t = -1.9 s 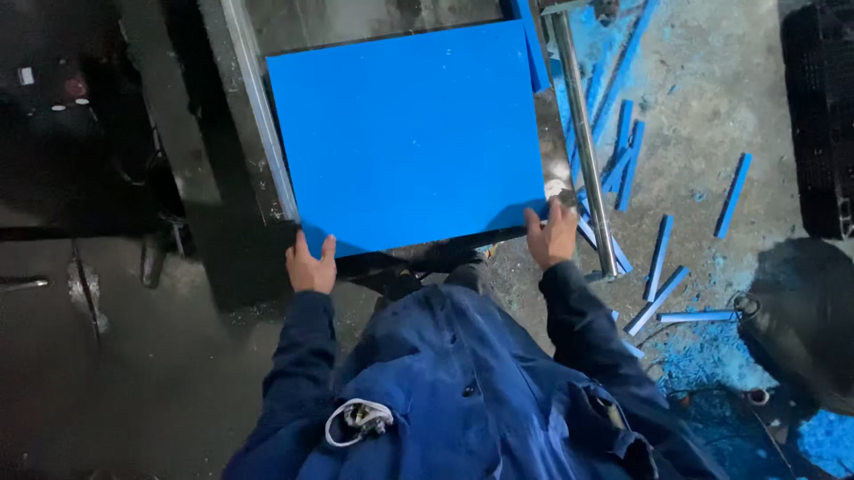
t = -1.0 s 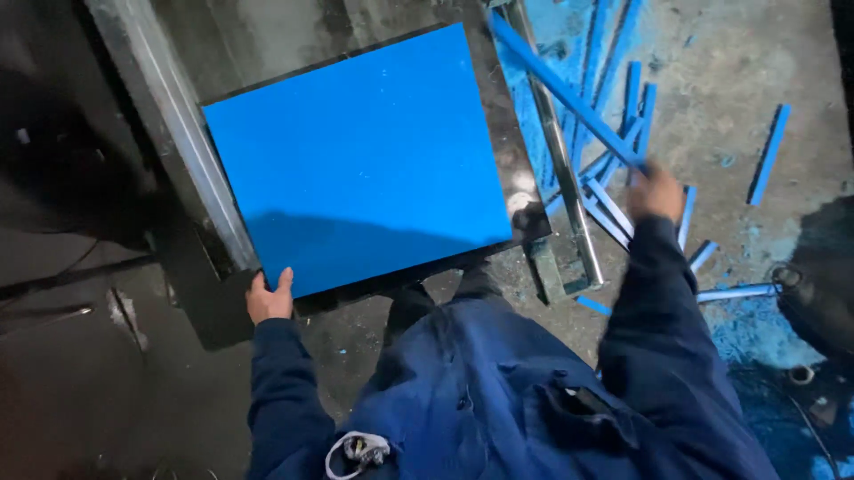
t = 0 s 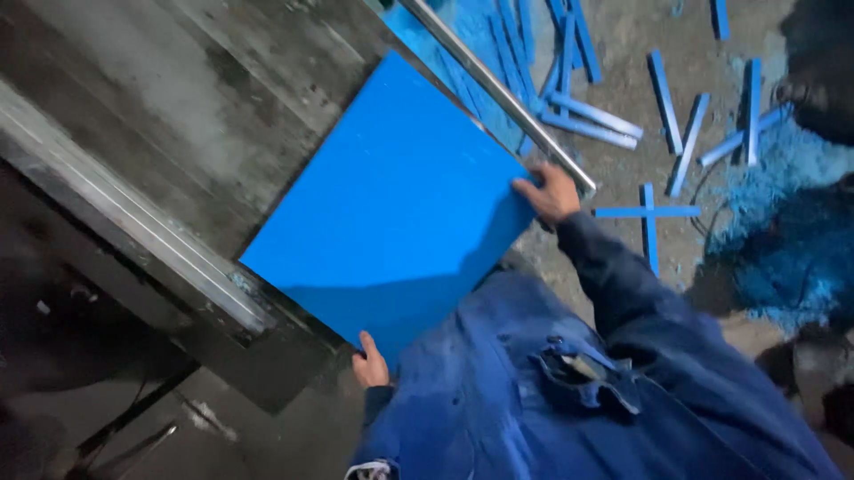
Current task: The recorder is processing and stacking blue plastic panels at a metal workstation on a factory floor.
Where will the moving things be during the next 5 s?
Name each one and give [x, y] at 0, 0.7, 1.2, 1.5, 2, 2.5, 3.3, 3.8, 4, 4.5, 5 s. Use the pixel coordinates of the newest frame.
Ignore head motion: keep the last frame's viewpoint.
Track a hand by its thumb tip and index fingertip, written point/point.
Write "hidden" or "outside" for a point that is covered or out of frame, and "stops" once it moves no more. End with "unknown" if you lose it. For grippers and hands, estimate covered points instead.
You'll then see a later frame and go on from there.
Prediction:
short blue plastic panel: [390, 213] [410, 57] outside outside outside hidden hidden hidden hidden hidden hidden
left hand: [368, 334]/[372, 354] [346, 229]/[371, 251] outside [442, 49]/[442, 58] [513, 244]/[515, 228] [505, 251]/[498, 246] outside outside outside outside outside
right hand: [515, 184]/[529, 174] [592, 3]/[603, 9] [575, 83]/[590, 69] [580, 316]/[595, 331] [529, 337]/[540, 337] [535, 444]/[534, 442] outside outside outside outside outside

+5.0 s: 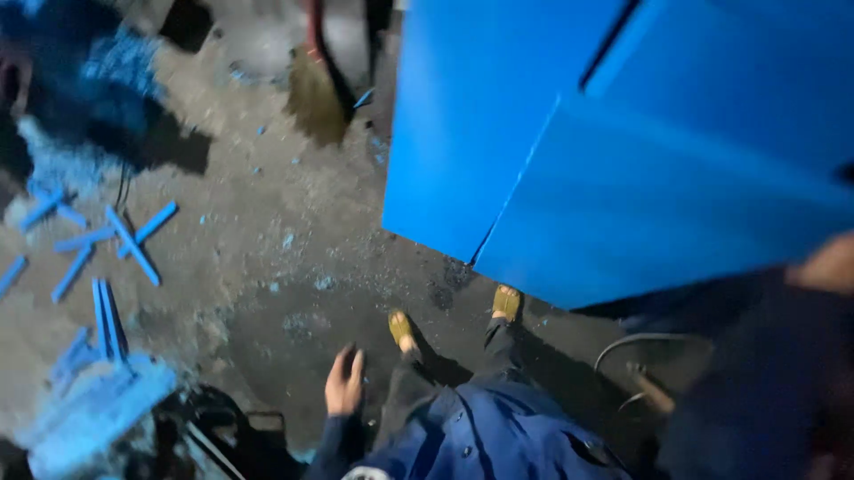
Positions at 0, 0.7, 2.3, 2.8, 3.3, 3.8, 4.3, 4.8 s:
long blue plastic panel: [654, 207] [412, 315] [354, 259] [313, 205] [275, 310] [202, 410] [193, 444] [182, 471]
left hand: [360, 358]/[353, 346] [244, 327]/[257, 326] [190, 378]/[201, 355] [180, 423]/[197, 384] outside outside outside outside
right hand: [850, 321]/outside [512, 334]/[501, 314] unknown

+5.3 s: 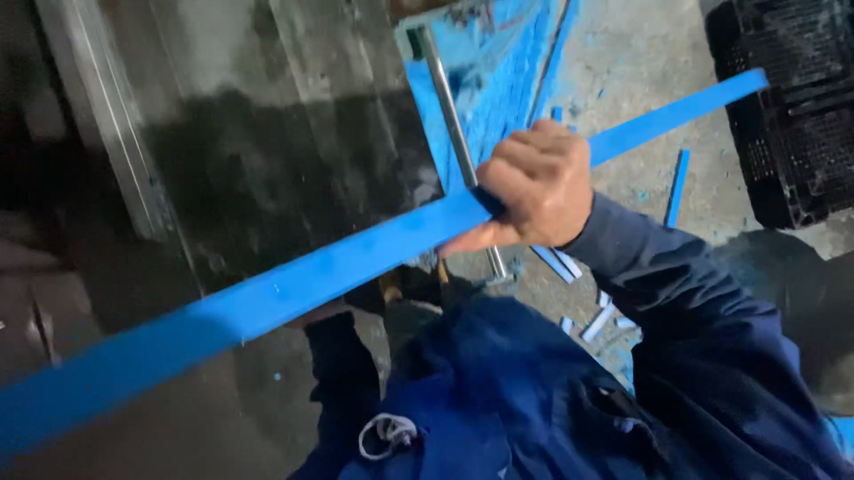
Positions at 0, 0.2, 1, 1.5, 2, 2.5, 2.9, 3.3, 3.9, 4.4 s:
long blue plastic panel: [407, 237] [409, 280] [480, 279] [496, 295] [509, 272] [519, 176] [538, 101] [589, 19] outside outside
left hand: [325, 279]/[348, 254] [325, 278]/[347, 258] [276, 339]/[294, 328] [265, 395]/[275, 391] [312, 390]/[318, 411] [301, 356]/[316, 368] [304, 331]/[323, 341] [362, 281]/[361, 293] [478, 43]/[466, 60] outside
right hand: [443, 257]/[499, 190] [427, 311]/[479, 241] [676, 183]/[719, 156] [622, 252]/[676, 221] [636, 229]/[620, 220] [608, 182]/[589, 173] [618, 144]/[602, 140] [647, 87]/[625, 88] [598, 86]/[584, 93] [554, 105]/[553, 107]

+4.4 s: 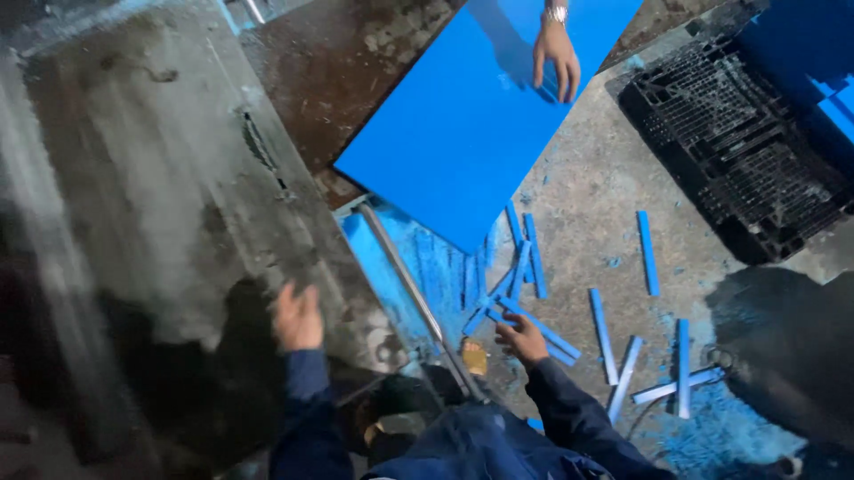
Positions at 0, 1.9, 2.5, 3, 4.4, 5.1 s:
right hand: [500, 324]/[502, 316] [422, 330]/[444, 309] [429, 328]/[446, 312] [419, 323]/[434, 309] [433, 357]/[466, 311] [434, 359]/[466, 311]

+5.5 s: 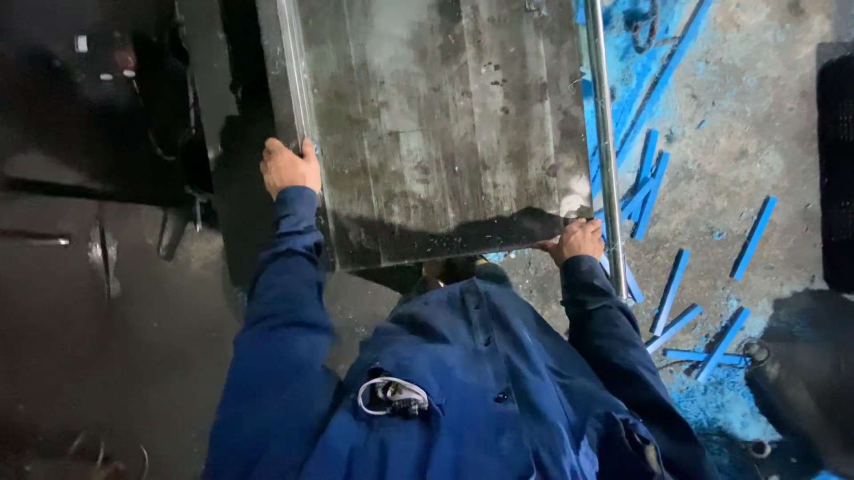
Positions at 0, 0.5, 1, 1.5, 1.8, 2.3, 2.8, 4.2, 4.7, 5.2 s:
left hand: [307, 142]/[278, 148] [453, 227]/[432, 190] [466, 252]/[445, 199] [464, 253]/[445, 199] [463, 252]/[444, 199] [468, 247]/[445, 194] [472, 250]/[451, 193] stops
right hand: [533, 246]/[583, 219] [507, 231]/[520, 179] [511, 237]/[505, 190] [510, 231]/[502, 189] [508, 227]/[502, 188] [503, 235]/[505, 181] [500, 237]/[506, 181] [504, 232]/[509, 177] [504, 236]/[510, 180] [502, 226]/[510, 180]

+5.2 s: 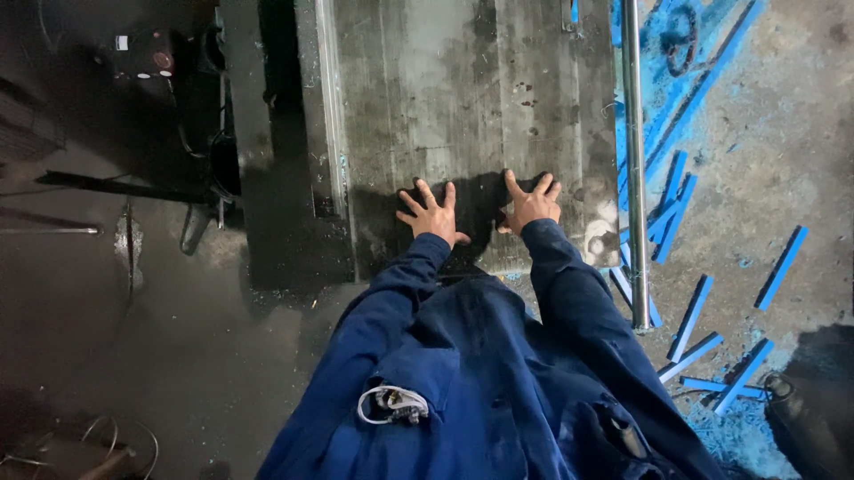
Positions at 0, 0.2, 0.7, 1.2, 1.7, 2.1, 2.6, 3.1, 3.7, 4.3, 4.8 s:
long blue plastic panel: outside outside outside outside outside outside outside outside outside [518, 59] [525, 55]
left hand: [467, 241]/[449, 182] [467, 240]/[449, 181] [468, 241]/[449, 182] [468, 240]/[450, 181] [465, 241]/[448, 182] [465, 241]/[447, 182] [465, 242]/[447, 183] [463, 238]/[447, 180] [470, 157]/[450, 112] [455, 56]/[435, 34] [467, 55]/[450, 28]
right hand: [499, 218]/[509, 170] [501, 223]/[510, 170] [501, 223]/[508, 168] [501, 228]/[510, 167] [497, 228]/[507, 170] [497, 227]/[507, 169] [496, 221]/[507, 169] [498, 228]/[508, 169] [495, 262]/[497, 205] [493, 271]/[494, 218] [497, 218]/[509, 179]

